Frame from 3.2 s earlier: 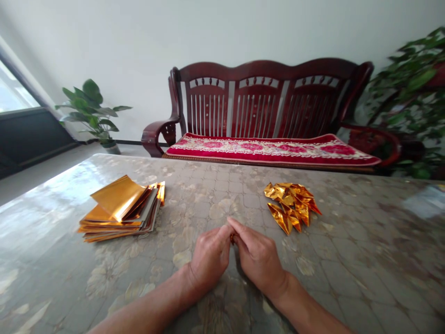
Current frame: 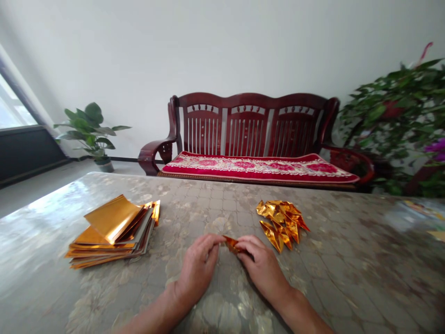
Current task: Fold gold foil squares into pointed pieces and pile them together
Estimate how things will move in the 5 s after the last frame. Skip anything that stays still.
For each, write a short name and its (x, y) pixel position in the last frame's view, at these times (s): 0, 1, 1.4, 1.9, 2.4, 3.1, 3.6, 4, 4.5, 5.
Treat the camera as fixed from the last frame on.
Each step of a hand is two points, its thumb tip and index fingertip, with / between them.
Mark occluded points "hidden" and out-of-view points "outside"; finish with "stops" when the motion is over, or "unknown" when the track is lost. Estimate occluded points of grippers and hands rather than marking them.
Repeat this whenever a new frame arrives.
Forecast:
folded gold foil piece: (233, 245) (231, 251) (230, 251) (231, 249) (231, 251) (230, 251) (229, 251) (232, 251) (236, 253) (239, 269)
left hand: (217, 244)/(227, 243) (226, 248)/(226, 244) (227, 251)/(227, 250) (230, 246)/(227, 249) (228, 246)/(228, 251) (226, 242)/(227, 250) (225, 243)/(224, 254) (228, 247)/(227, 257) (225, 252)/(229, 243) (222, 256)/(232, 249)
right hand: (242, 253)/(233, 250) (239, 253)/(234, 252) (237, 254)/(235, 255) (236, 249)/(236, 254) (235, 250)/(235, 256) (236, 251)/(233, 258) (235, 250)/(233, 257) (236, 249)/(236, 256) (242, 243)/(234, 250) (249, 238)/(240, 248)

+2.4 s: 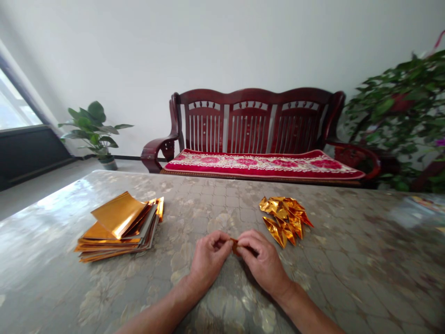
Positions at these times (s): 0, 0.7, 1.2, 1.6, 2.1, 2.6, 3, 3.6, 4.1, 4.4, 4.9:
folded gold foil piece: (235, 246) (234, 247) (233, 246) (235, 246) (240, 248) (242, 263) (242, 263) (239, 257) (239, 245) stops
left hand: (232, 241)/(232, 246) (230, 237)/(230, 245) (229, 238)/(228, 249) (232, 243)/(231, 252) (228, 247)/(233, 238) (226, 251)/(236, 245) (223, 252)/(234, 239) (225, 251)/(236, 241) (225, 248)/(235, 248) (231, 251)/(239, 253) (234, 250)/(240, 255)
right hand: (239, 245)/(238, 251) (240, 246)/(237, 253) (239, 245)/(237, 251) (240, 244)/(240, 251) (245, 238)/(237, 246) (252, 233)/(243, 243) (256, 286)/(247, 256) (250, 264)/(251, 261) (247, 249)/(246, 255) (245, 251)/(239, 253) (243, 250)/(234, 251)

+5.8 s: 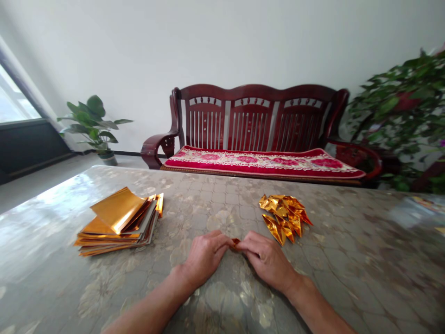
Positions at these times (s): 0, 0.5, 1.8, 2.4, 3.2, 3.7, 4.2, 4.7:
left hand: (228, 244)/(234, 248) (231, 245)/(233, 250) (229, 244)/(232, 247) (229, 242)/(235, 243) (232, 245)/(234, 252) (231, 245)/(233, 252) (224, 242)/(229, 245) (225, 241)/(225, 248)
right hand: (243, 247)/(234, 250) (242, 247)/(235, 254) (243, 248)/(237, 238) (242, 244)/(236, 246) (240, 247)/(233, 248) (236, 247)/(230, 246) (249, 243)/(238, 237) (244, 243)/(240, 246)

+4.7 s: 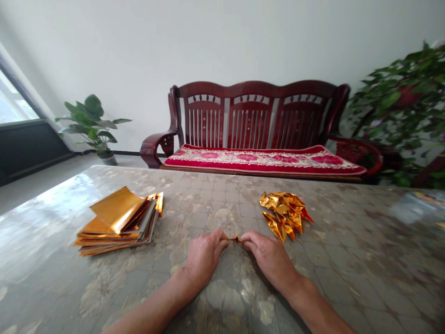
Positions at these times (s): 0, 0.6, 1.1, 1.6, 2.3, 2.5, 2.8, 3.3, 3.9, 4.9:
folded gold foil piece: (234, 239) (234, 239) (234, 236) (233, 239) (233, 242) (234, 241) (235, 242) (234, 239) (236, 241) (304, 198)
left hand: (225, 240)/(225, 246) (227, 237)/(231, 242) (224, 233)/(228, 237) (225, 237)/(233, 235) (229, 242)/(234, 247) (229, 242)/(233, 247) (228, 243)/(232, 247) (221, 243)/(226, 227) (222, 241)/(226, 240) (219, 233)/(221, 220)
right hand: (245, 241)/(241, 244) (243, 241)/(238, 245) (247, 238)/(244, 241) (243, 244)/(235, 243) (242, 249)/(237, 250) (243, 245)/(239, 251) (243, 247)/(239, 250) (248, 246)/(237, 231) (255, 250)/(244, 247) (320, 210)/(313, 207)

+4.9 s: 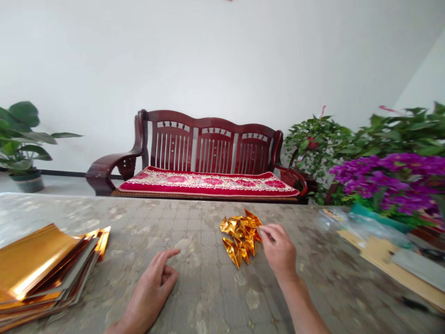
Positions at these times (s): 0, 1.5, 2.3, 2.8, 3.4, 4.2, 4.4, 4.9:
folded gold foil piece: (253, 221) (260, 234) stops
left hand: (175, 270)/(179, 253) (178, 273)/(183, 273) (176, 274)/(182, 272) (174, 280)/(183, 276) (174, 313)/(194, 299) (178, 308)/(187, 307) stops
right hand: (264, 230)/(259, 229) (269, 244)/(265, 241) (284, 241)/(281, 236) (279, 240)/(276, 236) stops

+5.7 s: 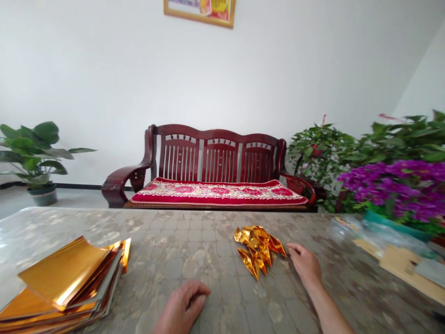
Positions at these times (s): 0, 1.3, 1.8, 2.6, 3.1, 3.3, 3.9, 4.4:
folded gold foil piece: (248, 235) (248, 235) (248, 235) (245, 237) (243, 236) (243, 233) (237, 234) (238, 233)
left hand: (202, 297)/(209, 299) (239, 238)/(241, 241) (233, 246)/(237, 246) (227, 237)/(230, 231) (226, 233)/(231, 233) stops
right hand: (291, 248)/(286, 246) (292, 243)/(288, 242) (291, 243)/(287, 242) (251, 225)/(252, 228) (244, 231)/(249, 234) (247, 231)/(248, 233) (241, 233)/(240, 235) (248, 233)/(242, 238)

